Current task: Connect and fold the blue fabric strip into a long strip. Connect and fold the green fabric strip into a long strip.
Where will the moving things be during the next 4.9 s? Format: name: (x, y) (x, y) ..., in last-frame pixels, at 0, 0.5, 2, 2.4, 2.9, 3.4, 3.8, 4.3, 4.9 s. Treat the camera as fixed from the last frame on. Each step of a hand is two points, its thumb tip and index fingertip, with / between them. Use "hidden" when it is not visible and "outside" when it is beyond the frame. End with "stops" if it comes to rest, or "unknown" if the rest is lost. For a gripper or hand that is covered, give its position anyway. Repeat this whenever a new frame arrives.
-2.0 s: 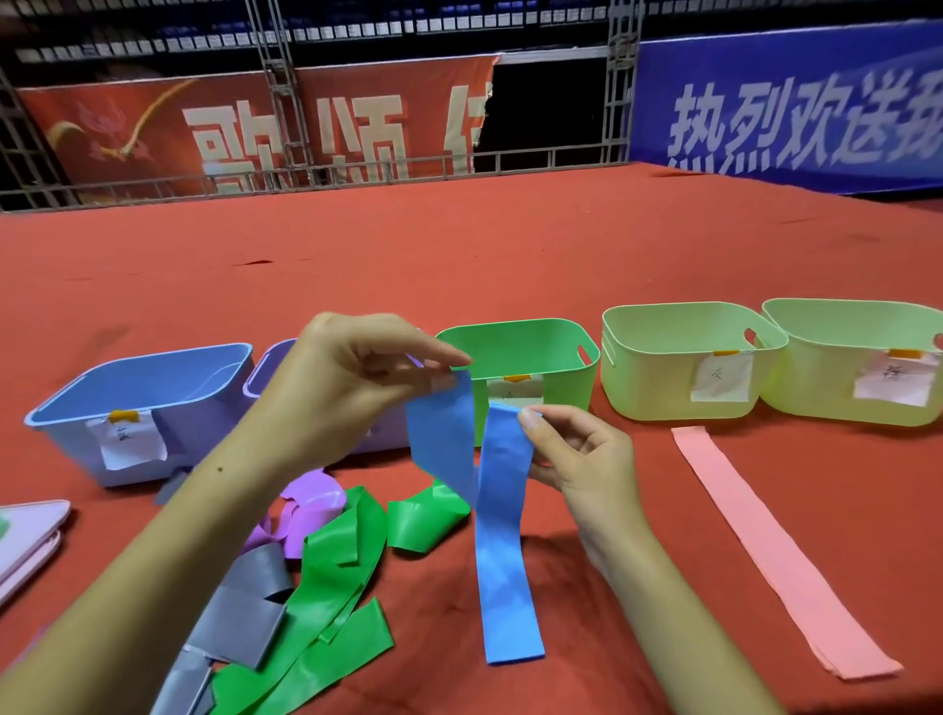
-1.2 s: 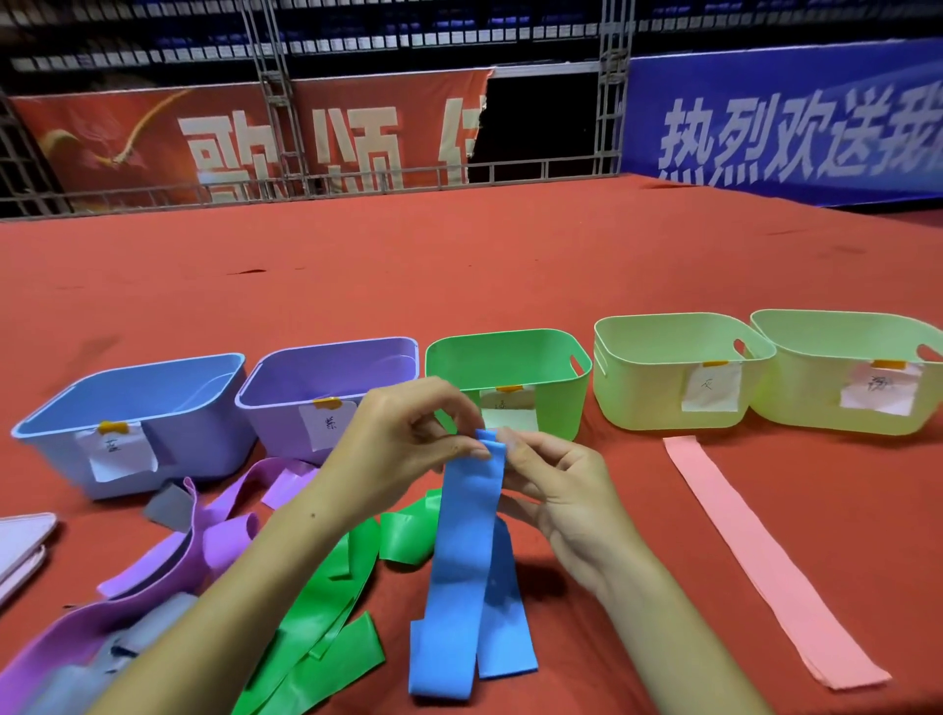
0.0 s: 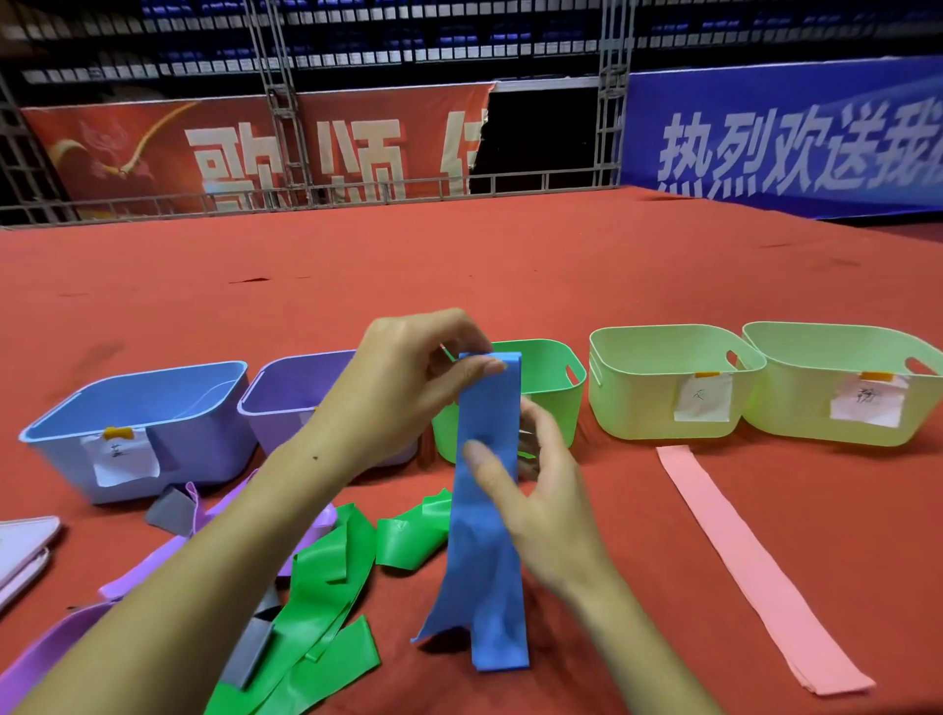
blue fabric strips: (486, 509) (505, 461) (433, 488) (561, 545) (662, 554) (673, 553) (675, 557) (603, 535) (603, 535)
left hand: (497, 361)/(482, 360) (501, 326)/(486, 332) (414, 311)/(402, 321) (508, 358)/(505, 368) (598, 423)/(600, 428) (615, 444)/(616, 449) (610, 457)/(611, 446) (592, 475)/(601, 470) (380, 458)/(387, 454)
right hand: (470, 446)/(492, 402) (458, 472)/(502, 416) (459, 576)/(453, 531) (591, 641)/(562, 577) (688, 629)/(683, 535) (693, 613)/(693, 584) (695, 607)/(692, 576) (651, 554)/(650, 543) (448, 480)/(448, 482)

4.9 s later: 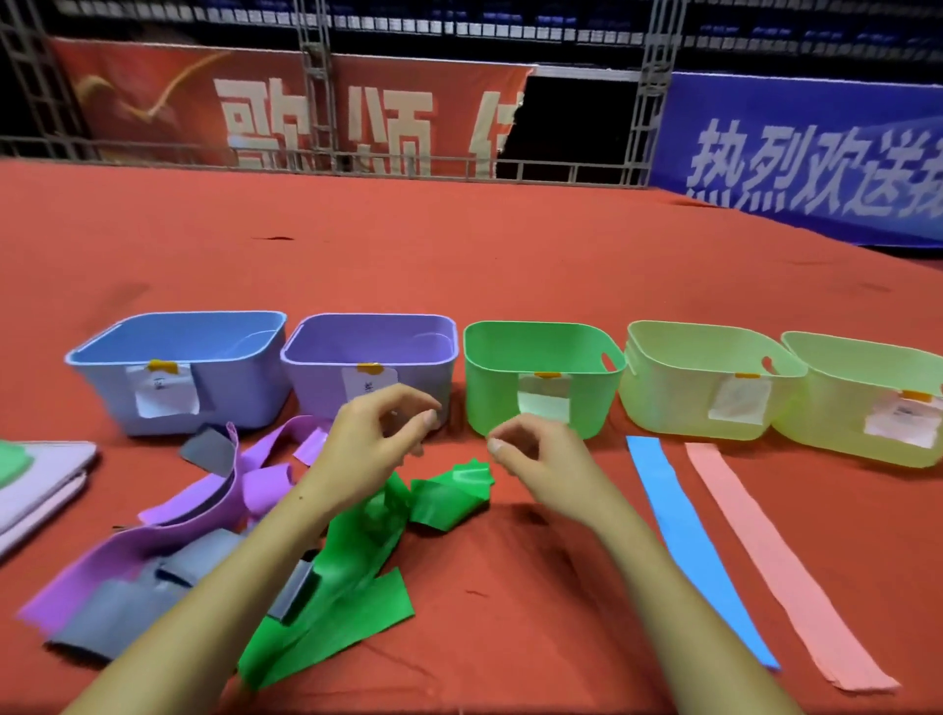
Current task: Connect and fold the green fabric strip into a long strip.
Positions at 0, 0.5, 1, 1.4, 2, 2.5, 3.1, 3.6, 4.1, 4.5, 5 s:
green fabric strip: (449, 495) (457, 480) (466, 472) (477, 484) (478, 489) (483, 485) (483, 482) (490, 476) (501, 466) (471, 477) (455, 462)
green fabric strip: (361, 538) (361, 538) (361, 538) (361, 538) (361, 538) (361, 538) (384, 474) (418, 461) (430, 464) (415, 448) (431, 457)
left hand: (428, 416)/(435, 413) (449, 466)/(451, 451) (420, 473)/(423, 463) (414, 450)/(421, 418) (428, 432)/(428, 388) (392, 416)/(383, 417) (409, 431)/(398, 377) (439, 441)/(443, 369) (439, 427)/(431, 364) (405, 388)/(401, 366) (432, 392)/(420, 376)
right hand: (491, 445)/(490, 447) (458, 472)/(462, 463) (499, 452)/(501, 445) (507, 495)/(513, 476) (454, 446)/(456, 426) (474, 414)/(474, 416) (479, 412)/(476, 416) (495, 400)/(482, 398) (501, 390)/(500, 387) (449, 422)/(449, 419) (476, 394)/(464, 392)

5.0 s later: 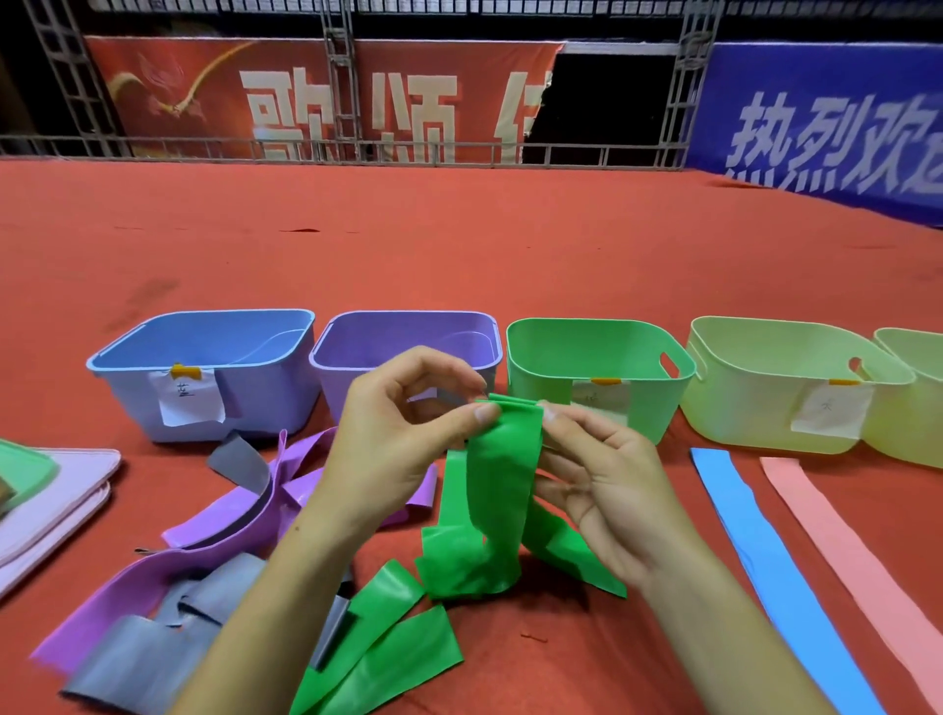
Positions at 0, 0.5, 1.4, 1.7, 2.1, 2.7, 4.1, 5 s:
green fabric strip: (513, 494) (513, 492) (596, 404) (647, 389) (617, 396) (579, 556) (575, 586) (588, 595)
green fabric strip: (451, 531) (451, 531) (451, 531) (451, 531) (451, 531) (451, 531) (459, 534) (529, 509)
left hand: (489, 415)/(475, 395) (488, 416)/(472, 399) (600, 267)/(594, 272) (638, 214)/(626, 222) (614, 232)/(603, 238) (556, 408)/(552, 413) (443, 539)/(435, 519) (525, 457)/(516, 444)
right hand: (542, 418)/(524, 412) (542, 419)/(521, 417) (603, 357)/(616, 323) (594, 378)/(646, 313) (617, 390)/(599, 384) (593, 468)/(592, 481) (548, 446)/(546, 449) (557, 431)/(551, 429)

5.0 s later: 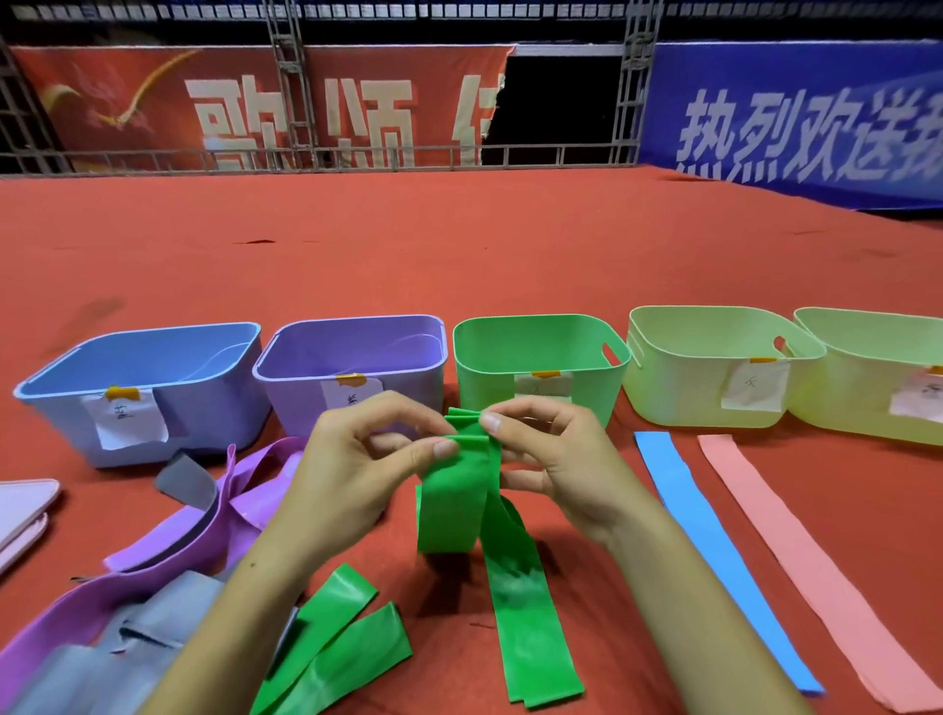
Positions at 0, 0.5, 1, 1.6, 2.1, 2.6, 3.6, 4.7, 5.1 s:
green fabric strip: (520, 575) (524, 547) (515, 536) (516, 527) (532, 394) (543, 403) (534, 545) (530, 569) (533, 565)
green fabric strip: (452, 498) (469, 515) (509, 535) (528, 527) hidden hidden hidden hidden hidden
green fabric strip: (332, 649) (332, 649) (332, 649) (332, 649) (332, 649) (332, 649) (332, 649) (302, 685) (360, 643)
left hand: (451, 450)/(444, 438) (453, 362)/(447, 352) (484, 397)/(481, 387) (505, 392)/(493, 367) (532, 280)/(517, 268) (535, 257)/(520, 242) (520, 404)/(509, 396) (354, 593)/(348, 570) (410, 516)/(397, 498)
right hand: (487, 423)/(482, 421) (517, 393)/(513, 392) (522, 387)/(507, 387) (528, 374)/(507, 383) (479, 389)/(536, 319) (496, 383)/(547, 317) (538, 402)/(535, 382) (506, 435)/(502, 441) (516, 422)/(512, 426)

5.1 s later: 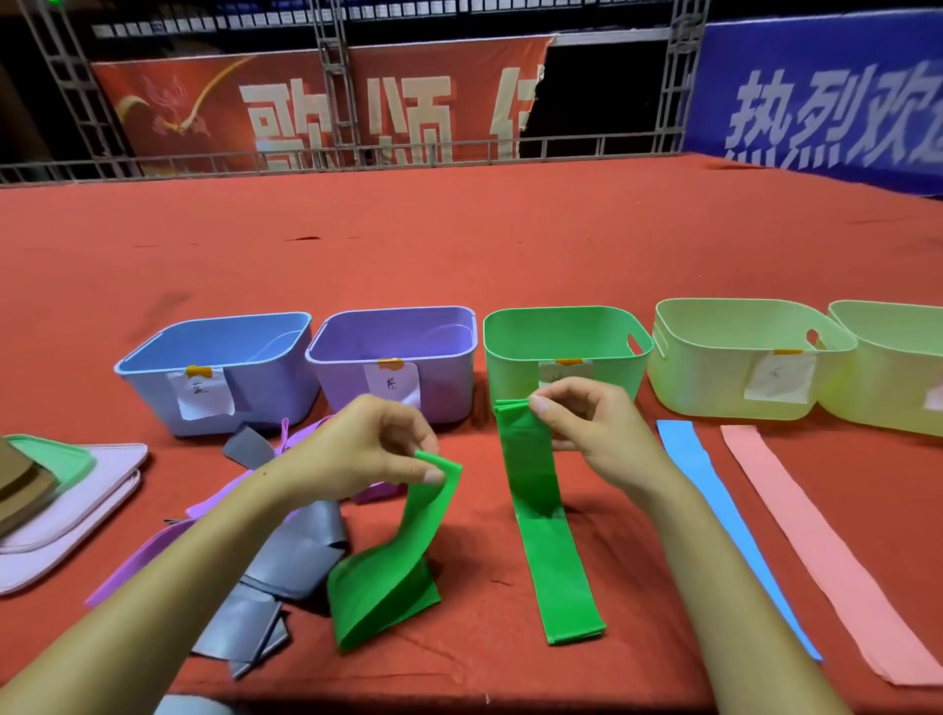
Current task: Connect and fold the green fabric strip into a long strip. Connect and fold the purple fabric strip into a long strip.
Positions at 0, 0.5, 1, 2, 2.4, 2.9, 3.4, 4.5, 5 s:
green fabric strip: (547, 528) (565, 524) (569, 516) (577, 365) (584, 378) (607, 396) (635, 483) (655, 537) (651, 540)
green fabric strip: (395, 568) (528, 503) (548, 499) hidden hidden hidden hidden hidden hidden
left hand: (439, 479)/(428, 463) (520, 404)/(507, 398) (525, 395)/(501, 365) (563, 272)/(554, 263) (567, 268)/(562, 260) (591, 261)/(586, 258) (589, 291)/(591, 292) (603, 415)/(597, 418) (588, 444)/(574, 433)
right hand: (535, 401)/(531, 404) (539, 385)/(533, 388) (543, 382)/(534, 385) (526, 359)/(604, 289) (536, 348)/(569, 312) (587, 404)/(576, 403) (618, 584)/(596, 543) (658, 603)/(686, 567) (657, 597)/(683, 582)

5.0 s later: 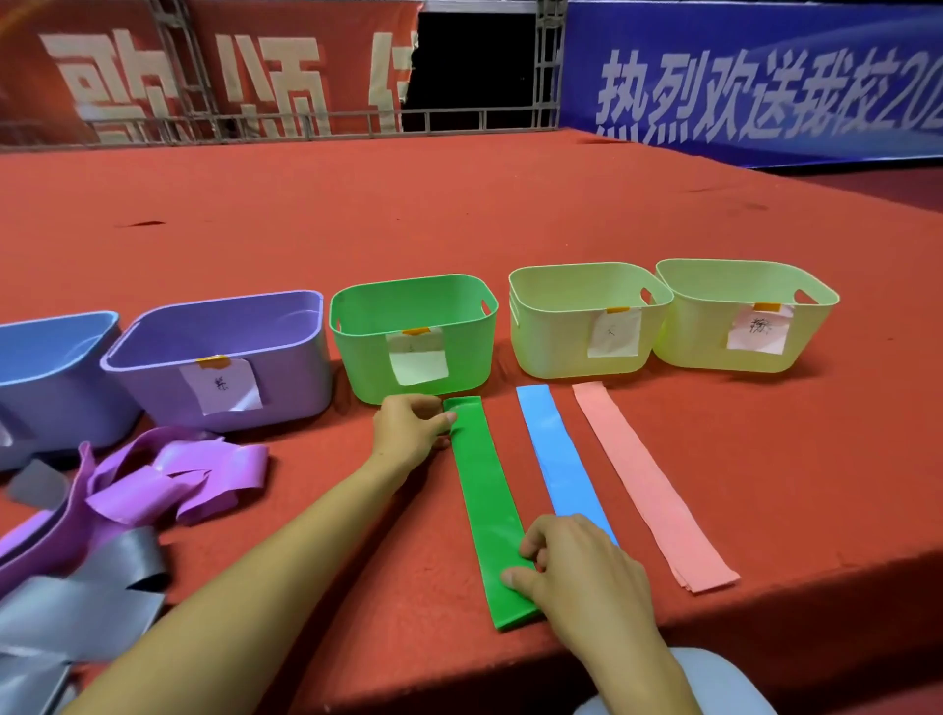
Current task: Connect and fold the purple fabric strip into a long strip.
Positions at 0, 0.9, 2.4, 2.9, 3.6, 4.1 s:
green fabric strip: (489, 509) (352, 436) stops
purple fabric strip: (199, 476) (181, 481) (278, 448) (218, 436) (273, 441) (284, 442)
purple fabric strip: hidden hidden (145, 497) (145, 497) (145, 497) (55, 445)
left hand: (450, 419)/(438, 410) (176, 449)/(169, 443) (236, 437)/(243, 427) (179, 384)/(183, 367) (260, 490)/(240, 462) (229, 470)/(224, 470)
right hand: (500, 562)/(525, 541) (226, 473)/(238, 448) (280, 439)/(293, 439) (216, 409)/(213, 401) (289, 376)/(286, 388) (300, 384)/(297, 394)

